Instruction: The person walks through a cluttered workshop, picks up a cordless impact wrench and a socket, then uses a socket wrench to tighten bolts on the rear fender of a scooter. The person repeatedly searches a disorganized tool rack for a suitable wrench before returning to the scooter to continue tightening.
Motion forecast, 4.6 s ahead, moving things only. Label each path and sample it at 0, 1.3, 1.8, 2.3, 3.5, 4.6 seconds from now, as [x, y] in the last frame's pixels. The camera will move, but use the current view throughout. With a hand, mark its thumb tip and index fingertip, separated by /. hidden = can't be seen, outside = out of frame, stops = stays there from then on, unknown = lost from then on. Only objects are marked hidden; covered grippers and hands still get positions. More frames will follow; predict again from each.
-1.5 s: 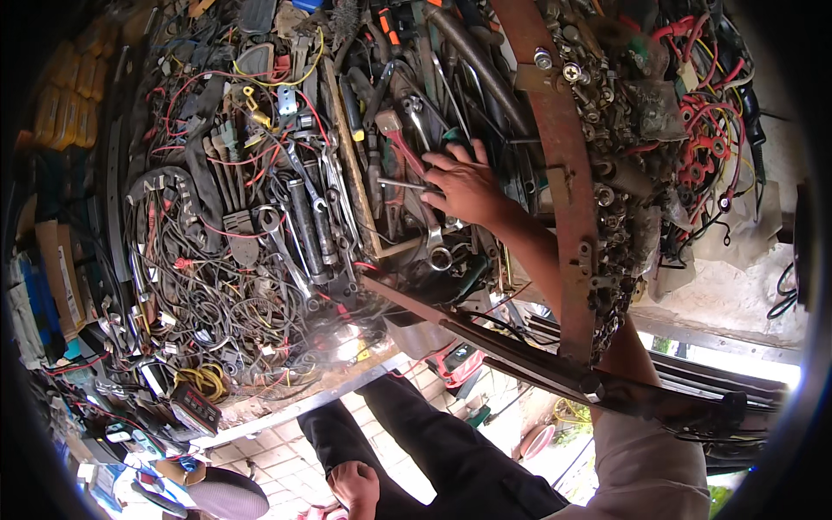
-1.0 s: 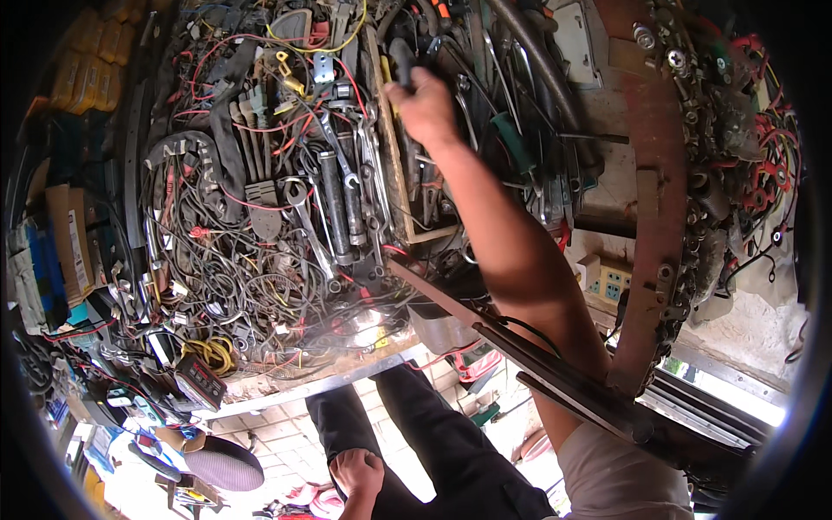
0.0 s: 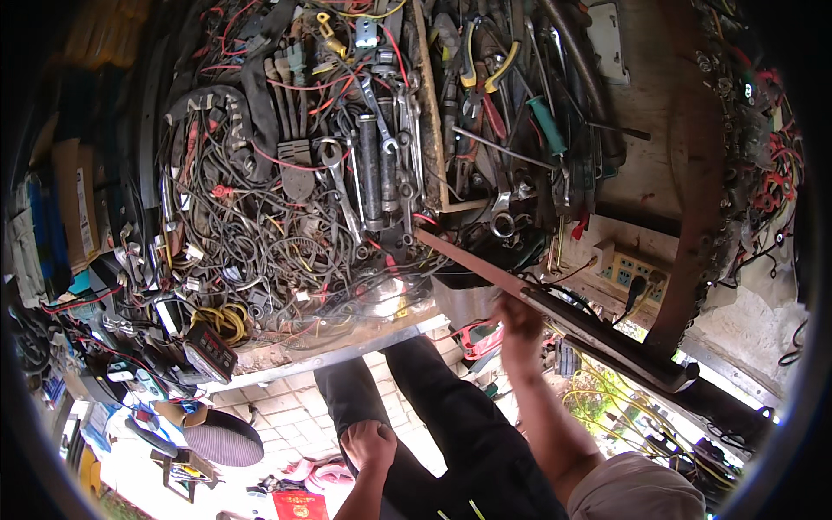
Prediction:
right hand: [489, 302]/[492, 289] [389, 181]/[370, 176] [307, 224]/[310, 237] [321, 252]/[325, 257] [349, 211]/[360, 209] [355, 219]/[365, 219]

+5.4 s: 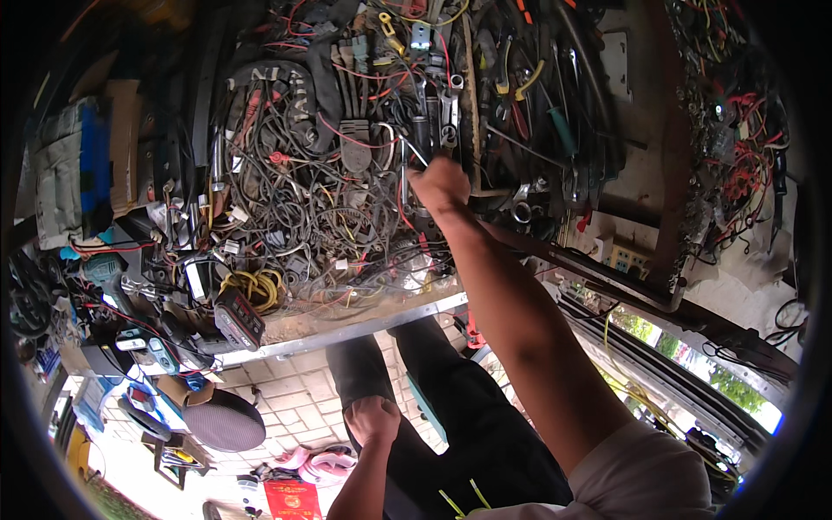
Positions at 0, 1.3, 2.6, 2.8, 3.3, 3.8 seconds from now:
large silver open-end wrench: [419, 156] [465, 321] [171, 485] [203, 478] [188, 506] outside
left hand: [383, 402]/[382, 407] [394, 476]/[383, 472] [411, 511]/[420, 499] outside/[381, 517] outside outside
right hand: [413, 168]/[437, 172] [463, 332]/[469, 325] [179, 495]/[178, 486] [207, 492]/[209, 484] [192, 515]/[194, 512] outside

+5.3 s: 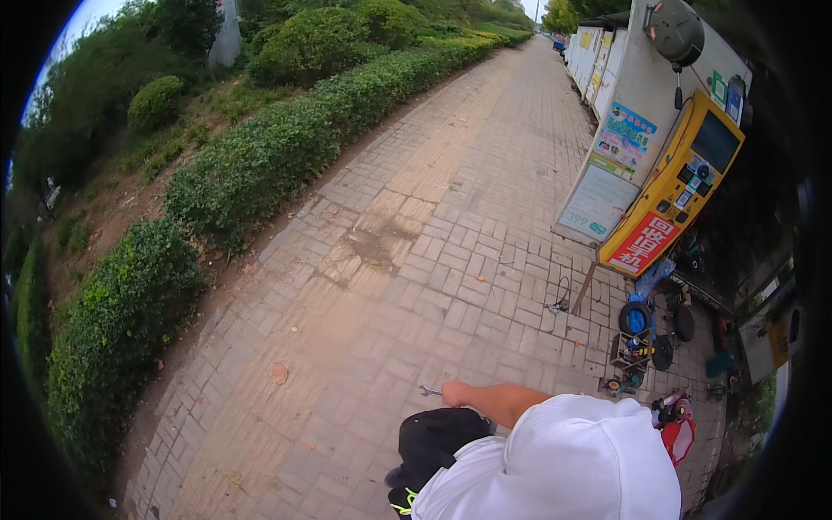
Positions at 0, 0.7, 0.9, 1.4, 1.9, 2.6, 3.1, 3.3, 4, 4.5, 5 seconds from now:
large silver open-end wrench: [435, 393] [260, 425] [214, 465] outside outside outside outside stops
left hand: [363, 511]/[369, 513] outside outside outside outside outside outside stops
right hand: [445, 399]/[448, 401] [264, 424]/[268, 424] [216, 462]/[221, 462] outside outside outside outside outside outside outside outside

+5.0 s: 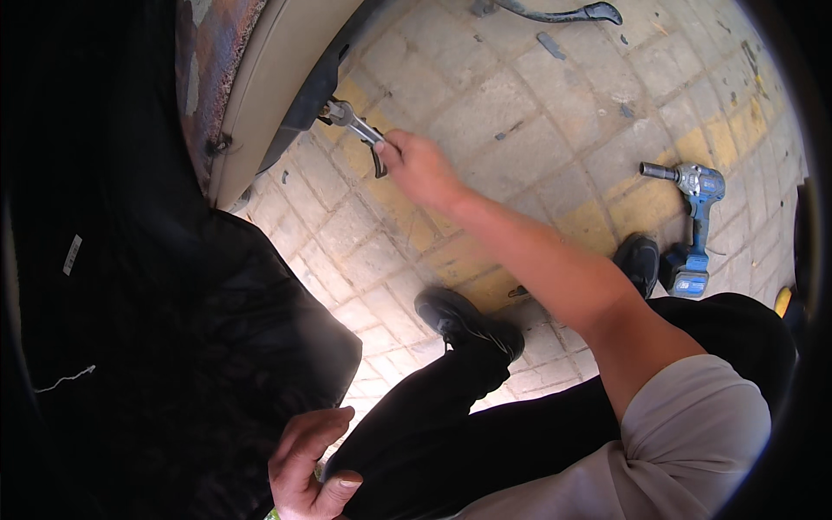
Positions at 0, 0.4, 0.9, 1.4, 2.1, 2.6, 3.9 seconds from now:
large silver open-end wrench: [364, 130] [357, 114] [366, 126] [353, 91] [350, 128] [361, 94] [345, 91]
left hand: [360, 475]/[342, 418] [362, 474]/[341, 415] [374, 484]/[349, 415] [376, 485]/[349, 421] [408, 483]/[363, 408] [420, 488]/[373, 418] [375, 473]/[358, 417]
right hand: [376, 151]/[383, 160] [375, 123]/[382, 126] [386, 145]/[394, 153] [372, 90]/[389, 88] [356, 147]/[365, 153] [380, 99]/[393, 97] [367, 83]/[378, 73]

